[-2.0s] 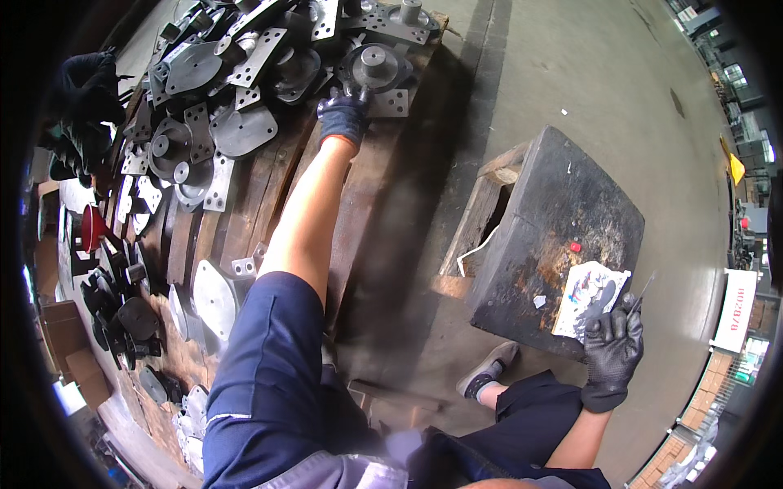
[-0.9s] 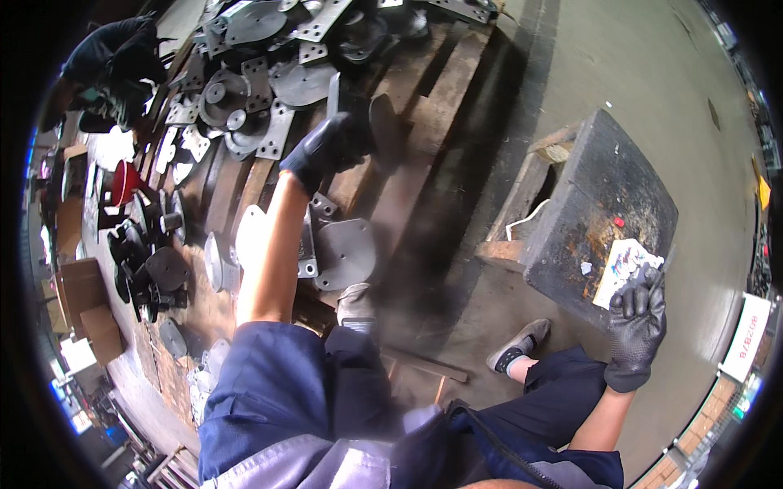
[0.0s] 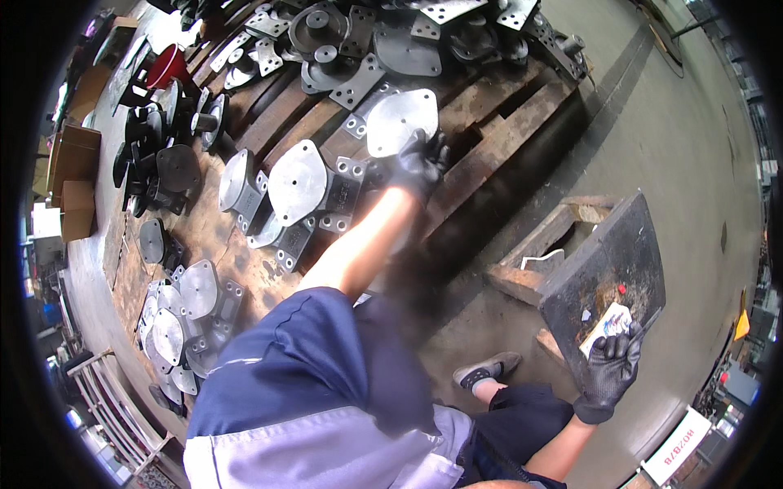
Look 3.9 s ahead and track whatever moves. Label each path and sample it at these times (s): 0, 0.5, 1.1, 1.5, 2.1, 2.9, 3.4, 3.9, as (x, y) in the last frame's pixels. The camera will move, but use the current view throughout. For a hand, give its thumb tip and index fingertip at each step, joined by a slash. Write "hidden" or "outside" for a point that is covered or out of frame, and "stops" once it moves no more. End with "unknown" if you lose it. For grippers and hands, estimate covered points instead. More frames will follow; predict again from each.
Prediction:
gray metal bracket with oval plate: (395, 121) (429, 178) (429, 199) (428, 199) (436, 206) (570, 297) (565, 248) (566, 241)
metal putty knife: (647, 323) (644, 319) (634, 319) (563, 183) (497, 151) (566, 366) (566, 354) (590, 374)
left hand: (417, 130)/(424, 128) (433, 222)/(432, 218) (415, 258)/(416, 259) (407, 258)/(410, 259) (418, 251)/(423, 249) (590, 268)/(579, 243) (596, 222)/(597, 215) (589, 189)/(588, 186)
right hand: (635, 340)/(634, 321) (633, 338)/(629, 321) (632, 336)/(623, 316) (570, 210)/(551, 200) (493, 163)/(486, 163) (563, 364)/(561, 352) (554, 370)/(551, 354) (586, 387)/(589, 383)

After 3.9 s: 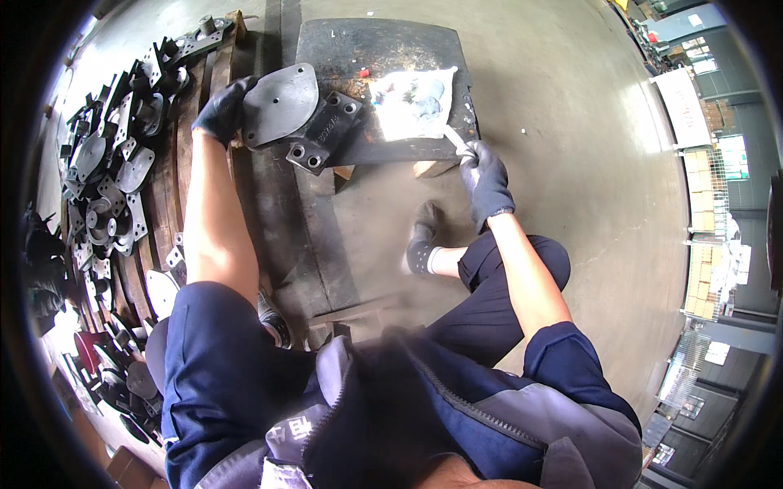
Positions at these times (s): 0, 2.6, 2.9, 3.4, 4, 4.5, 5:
metal putty knife: (456, 141) hidden (330, 129) (331, 124) (344, 116) (330, 125) (346, 113)
left hand: (251, 81)/(261, 77) (274, 80)/(280, 77) (272, 84)/(280, 86) (273, 81)/(282, 84) (273, 84)/(278, 85) stops
right hand: (470, 152)/(469, 147) (370, 108)/(337, 111) (343, 116)/(343, 105) (353, 108)/(342, 107) (381, 99)/(353, 103) (352, 114)/(341, 109) (374, 111)/(367, 99)

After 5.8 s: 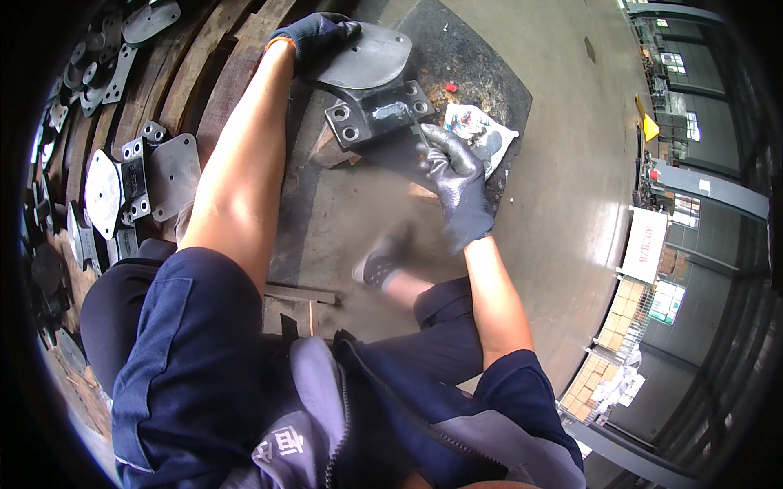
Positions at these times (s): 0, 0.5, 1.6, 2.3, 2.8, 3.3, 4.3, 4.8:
metal putty knife: (417, 128) (402, 126) (410, 121) (406, 122) (388, 127) (380, 135) (403, 124) (378, 136)
right hand: (432, 152)/(426, 131) (415, 147)/(414, 132) (428, 149)/(425, 134) (418, 149)/(418, 131) (404, 155)/(399, 137) (388, 161)/(384, 143) (414, 152)/(413, 137) (394, 162)/(391, 143)

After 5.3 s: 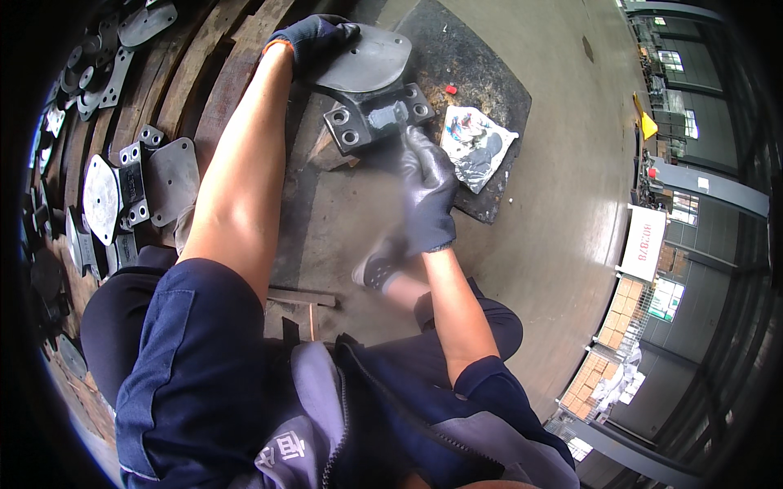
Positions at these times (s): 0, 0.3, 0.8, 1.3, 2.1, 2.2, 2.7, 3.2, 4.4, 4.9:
metal putty knife: (403, 122) (383, 131) (406, 124) (379, 132) (388, 130) (377, 134) (413, 135) (410, 127) (385, 129) (399, 134)
right hand: (414, 154)/(413, 136) (397, 161)/(393, 146) (419, 152)/(419, 136) (394, 162)/(392, 144) (400, 160)/(397, 142) (392, 166)/(389, 148) (419, 169)/(422, 148) (420, 160)/(421, 136) (403, 163)/(399, 141) (407, 158)/(405, 143)

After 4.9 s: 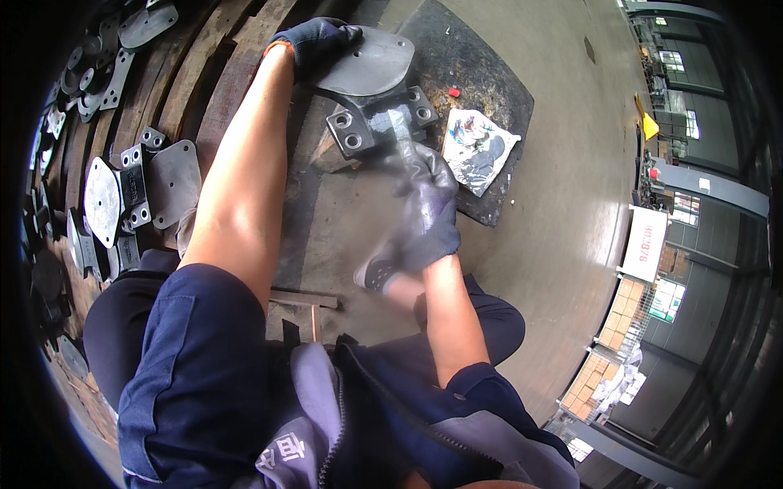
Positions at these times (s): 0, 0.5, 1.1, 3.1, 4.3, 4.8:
gray metal bracket with oval plate: (371, 83) (370, 84) (371, 84) (233, 63) (82, 315) (85, 346)
metal putty knife: (403, 137) (410, 137) (420, 130) hidden hidden hidden
left hand: (362, 33)/(357, 38) (361, 33)/(356, 38) (361, 34)/(358, 38) outside/(205, 9) (72, 328)/(72, 332) (92, 365)/(90, 375)
right hand: (410, 161)/(408, 147) (415, 159)/(416, 144) (431, 164)/(432, 137) (293, 169)/(299, 147) (454, 110)/(434, 107) (476, 122)/(461, 103)

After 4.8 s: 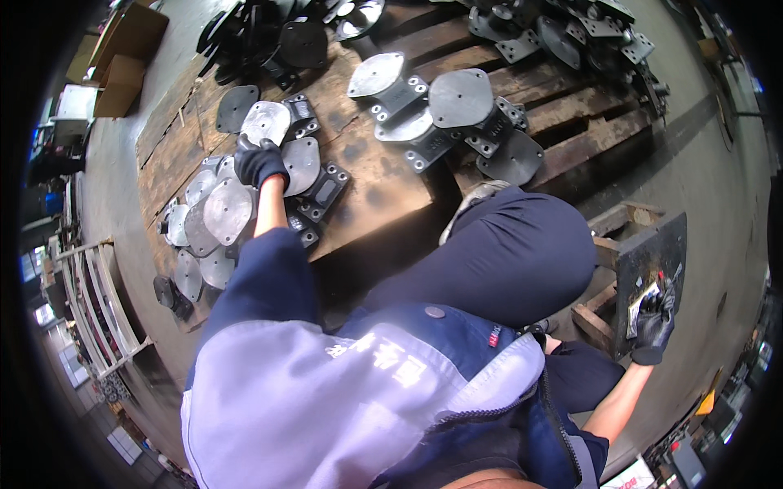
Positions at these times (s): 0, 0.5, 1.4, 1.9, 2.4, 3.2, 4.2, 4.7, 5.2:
gray metal bracket with oval plate: hidden hidden (510, 32) (510, 32) (510, 32) (502, 39) (594, 114) (561, 86) (561, 86)
left hand: (264, 139)/(246, 140) (445, 161)/(442, 158) (425, 115)/(439, 124) (461, 127)/(451, 136) (501, 51)/(494, 43) (494, 62)/(488, 50) (559, 98)/(568, 100) (546, 124)/(546, 142) (567, 132)/(571, 135)
right hand: (670, 297)/(669, 283) (671, 319)/(670, 305) (659, 280)/(651, 273) (658, 275)/(650, 271) (662, 283)/(650, 282) (659, 281)/(648, 282) (661, 301)/(653, 299) (661, 306)/(651, 303) (658, 294)/(649, 289)

